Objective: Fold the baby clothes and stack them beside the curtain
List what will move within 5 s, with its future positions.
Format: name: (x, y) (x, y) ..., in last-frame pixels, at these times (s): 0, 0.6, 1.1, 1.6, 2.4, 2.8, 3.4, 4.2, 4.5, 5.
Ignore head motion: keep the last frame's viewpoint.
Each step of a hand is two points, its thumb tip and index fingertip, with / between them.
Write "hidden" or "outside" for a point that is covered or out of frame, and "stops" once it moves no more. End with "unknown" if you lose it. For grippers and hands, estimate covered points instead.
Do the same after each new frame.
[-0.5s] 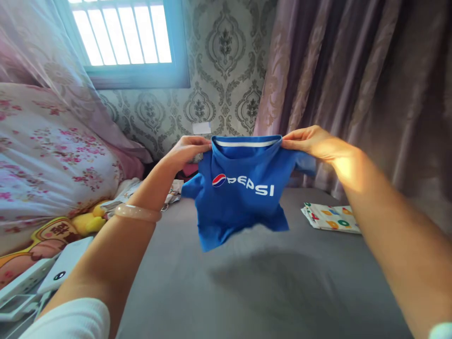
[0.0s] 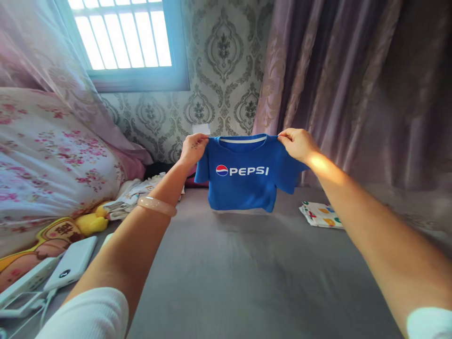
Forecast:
blue Pepsi T-shirt: (243, 179) (238, 193) (231, 260) (234, 269) (232, 255) (230, 252) (232, 251) (230, 249) (230, 252) (230, 246)
left hand: (208, 141)/(209, 140) (166, 138)/(175, 132) (181, 155)/(189, 151) (207, 207)/(210, 207) (210, 202)/(210, 203) (200, 203)/(197, 210) (194, 210)/(191, 210) (197, 204)/(190, 206) (195, 208)/(188, 208) (193, 224)/(188, 222)
right hand: (277, 137)/(275, 140) (310, 134)/(299, 128) (278, 157)/(272, 158) (254, 205)/(253, 207) (251, 204)/(249, 205) (263, 200)/(261, 208) (266, 208)/(267, 207) (266, 205)/(267, 206) (269, 210)/(272, 208) (269, 223)/(275, 229)

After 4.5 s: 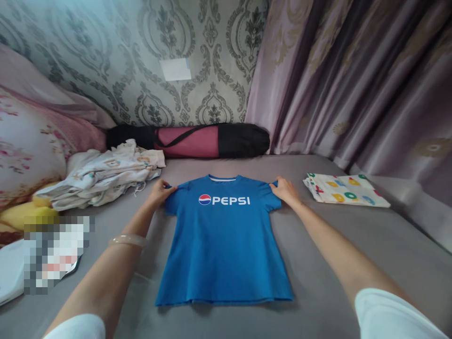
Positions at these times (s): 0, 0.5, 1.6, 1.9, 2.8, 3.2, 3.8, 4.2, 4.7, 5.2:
left hand: (180, 186)/(170, 187) (176, 211)/(171, 207) (169, 276)/(156, 286) (165, 279)/(158, 267) (164, 280)/(156, 276) (218, 250)/(218, 230) (242, 190)/(247, 192) (259, 189)/(264, 172) (252, 186)/(256, 182) (251, 186)/(254, 182)
right hand: (270, 185)/(274, 182) (271, 201)/(278, 208) (279, 278)/(289, 283) (286, 281)/(281, 269) (293, 286)/(288, 281) (249, 242)/(244, 226) (282, 187)/(280, 191) (267, 187)/(265, 184) (258, 190)/(261, 195) (265, 200)/(259, 193)

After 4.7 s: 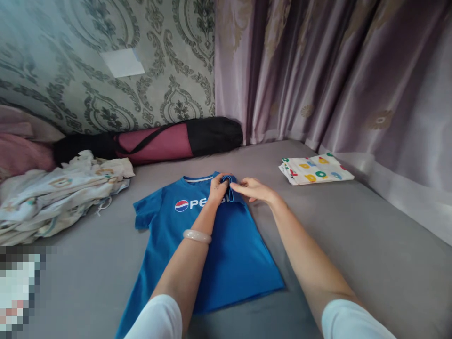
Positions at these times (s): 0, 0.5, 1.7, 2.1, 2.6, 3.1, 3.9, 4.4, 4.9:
blue Pepsi T-shirt: (203, 235) (204, 236) (203, 237) (205, 237) (215, 235) (209, 234) (210, 235) (205, 235) (201, 236)
left hand: (228, 181)/(232, 176) (227, 181)/(231, 177) (241, 188)/(238, 180) (246, 193)/(239, 180) (200, 176)/(202, 172) (170, 181)/(172, 182) (139, 193)/(139, 191) (129, 210)/(124, 213) unknown
right hand: (232, 185)/(238, 188) (241, 193)/(235, 187) (247, 198)/(242, 189) (254, 191)/(254, 193) (249, 173)/(248, 171) (215, 183)/(222, 174) (165, 196)/(173, 184) (186, 192)/(185, 184) (261, 267)/(275, 275)

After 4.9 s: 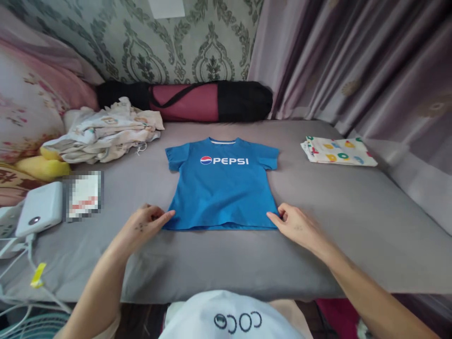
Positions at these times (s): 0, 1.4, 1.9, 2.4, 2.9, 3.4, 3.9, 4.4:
right hand: (271, 213)/(282, 221) (288, 226)/(275, 216) (288, 229)/(274, 221) (286, 225)/(284, 234) (246, 206)/(243, 188) (239, 183)/(243, 170) (237, 156)/(243, 148) (225, 151)/(227, 144)

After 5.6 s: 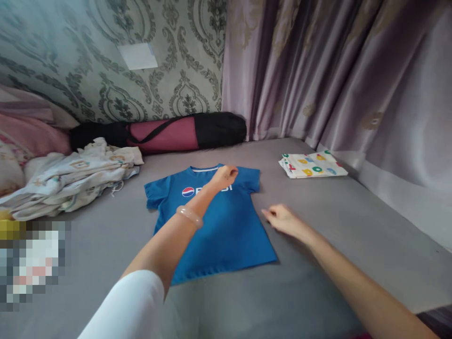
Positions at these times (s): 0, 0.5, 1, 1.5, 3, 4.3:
blue Pepsi T-shirt: (210, 217) (206, 221) (209, 219) (208, 220) (206, 220) (201, 221)
left hand: (235, 174)/(238, 173) (267, 177)/(258, 171) (244, 160)/(245, 162) (215, 165)/(215, 172) (214, 180)/(215, 177) (255, 269)/(251, 239)
right hand: (262, 210)/(268, 223) (269, 243)/(271, 250) (265, 248)/(260, 243) (267, 262)/(250, 256) (248, 253)/(248, 253) (214, 176)/(219, 168)

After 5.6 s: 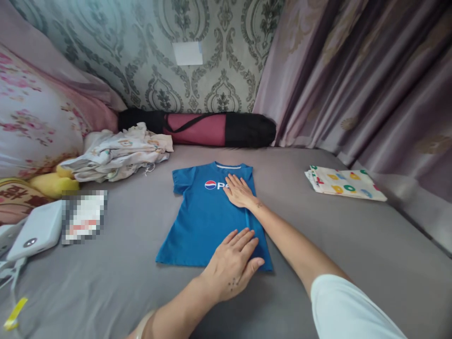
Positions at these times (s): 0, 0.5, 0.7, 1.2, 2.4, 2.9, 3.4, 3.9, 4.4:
left hand: (263, 264)/(263, 242) (261, 269)/(263, 248) (261, 269)/(264, 249) (269, 272)/(268, 263) (234, 222)/(238, 220) (181, 227)/(179, 219) (176, 233)/(172, 233) (170, 232)/(167, 236) (171, 234)/(166, 246)
right hand: (225, 187)/(225, 178) (255, 167)/(247, 165) (251, 167)/(246, 168) (248, 167)/(245, 167) (233, 195)/(233, 183) (240, 236)/(238, 214) (235, 245)/(234, 229) (172, 179)/(175, 180) (172, 179)/(171, 178)

